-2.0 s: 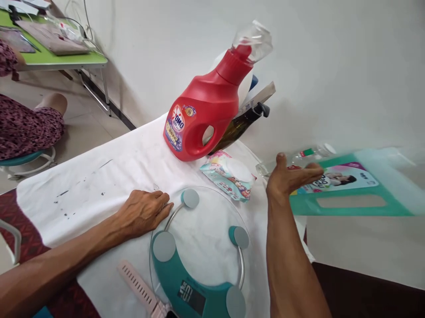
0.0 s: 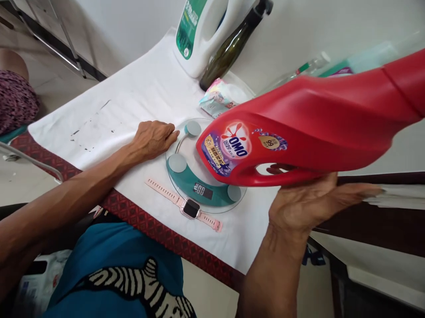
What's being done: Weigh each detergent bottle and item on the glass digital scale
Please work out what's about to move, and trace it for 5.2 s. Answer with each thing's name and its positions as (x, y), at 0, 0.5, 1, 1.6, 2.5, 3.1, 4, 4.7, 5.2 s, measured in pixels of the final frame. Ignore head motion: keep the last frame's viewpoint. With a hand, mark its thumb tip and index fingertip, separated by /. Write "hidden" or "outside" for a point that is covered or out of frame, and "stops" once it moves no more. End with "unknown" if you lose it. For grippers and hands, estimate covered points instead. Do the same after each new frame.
red OMO detergent bottle: (312, 128) (303, 127) (303, 127) (303, 127) (306, 130) (423, 132) (316, 97) (317, 91) (317, 91)
dark olive pump bottle: (229, 49) (229, 49) (229, 49) (229, 49) (229, 49) (229, 49) (229, 49) (226, 54) (238, 45)
right hand: (363, 169)/(305, 183) (277, 178)/(259, 190) (268, 174)/(259, 190) (260, 177)/(257, 189) (323, 154)/(293, 177) outside/(396, 176) (338, 86)/(314, 108) outside/(250, 11) outside/(254, 3)

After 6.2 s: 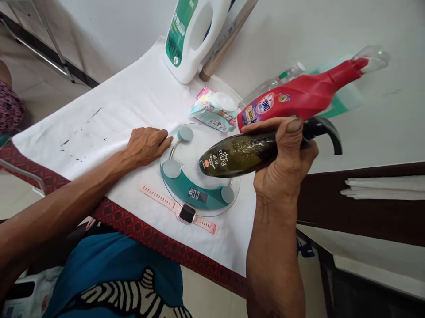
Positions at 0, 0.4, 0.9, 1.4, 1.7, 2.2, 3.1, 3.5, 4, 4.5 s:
dark olive pump bottle: (256, 151) (261, 150) (261, 150) (261, 150) (252, 149) (295, 162) (302, 143) (304, 136) stops
colorful wet wipes pack: (216, 110) (216, 110) (216, 110) (216, 110) (216, 110) (216, 110) (216, 110) (216, 110) (215, 109) (234, 146)
right hand: (301, 113)/(261, 131) (292, 176)/(260, 172) (273, 178)/(252, 176) (275, 178)/(255, 175) (241, 156)/(261, 141) (282, 149)/(294, 150) unknown

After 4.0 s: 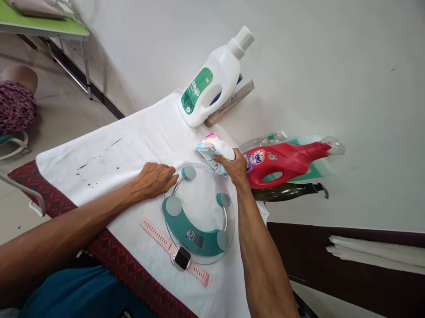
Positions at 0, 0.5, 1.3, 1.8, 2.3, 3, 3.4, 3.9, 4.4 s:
colorful wet wipes pack: (216, 153) (231, 192) (214, 202) (214, 202) (214, 202) (214, 202) (208, 196) (263, 209) (256, 213)
right hand: (213, 155)/(224, 155) (231, 199)/(246, 192) (252, 232)/(235, 238) (248, 229)/(235, 238) (249, 231)/(235, 240) (260, 224)/(268, 224) (202, 205)/(221, 189) (252, 204)/(275, 205) (242, 150)/(251, 148)

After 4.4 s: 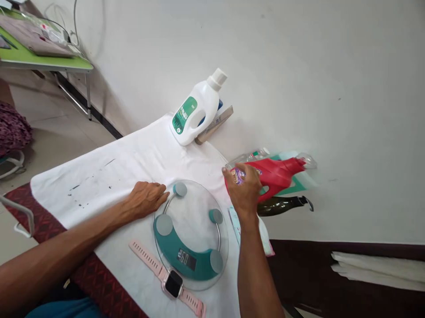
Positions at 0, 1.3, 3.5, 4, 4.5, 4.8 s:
beige Rejoice tube: (215, 125) hidden (251, 194) (249, 199) (295, 186) (261, 187)

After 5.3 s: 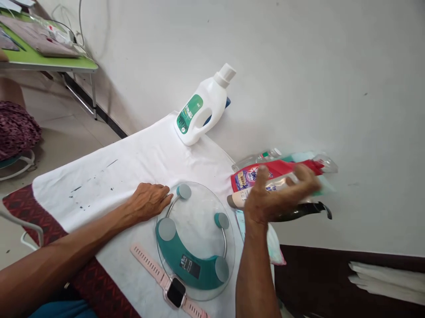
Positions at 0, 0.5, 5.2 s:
white jug with green label: (203, 109) (204, 109) (287, 229)

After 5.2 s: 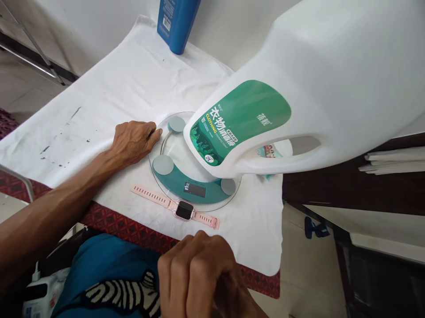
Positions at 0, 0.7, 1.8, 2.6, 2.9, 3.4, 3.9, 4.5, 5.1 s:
white jug with green label: (312, 97) (312, 97) outside (266, 33) (268, 36) (283, 12) stops
blue plastic bottle: (177, 19) (177, 19) (177, 19) (177, 19) (177, 19) (177, 19) (182, 13) (272, 54) (271, 126)
right hand: (193, 299)/outside (345, 163)/(315, 160) outside outside/(281, 38) (292, 15)/(280, 45) outside outside (279, 8)/(300, 6) (276, 136)/(284, 116)

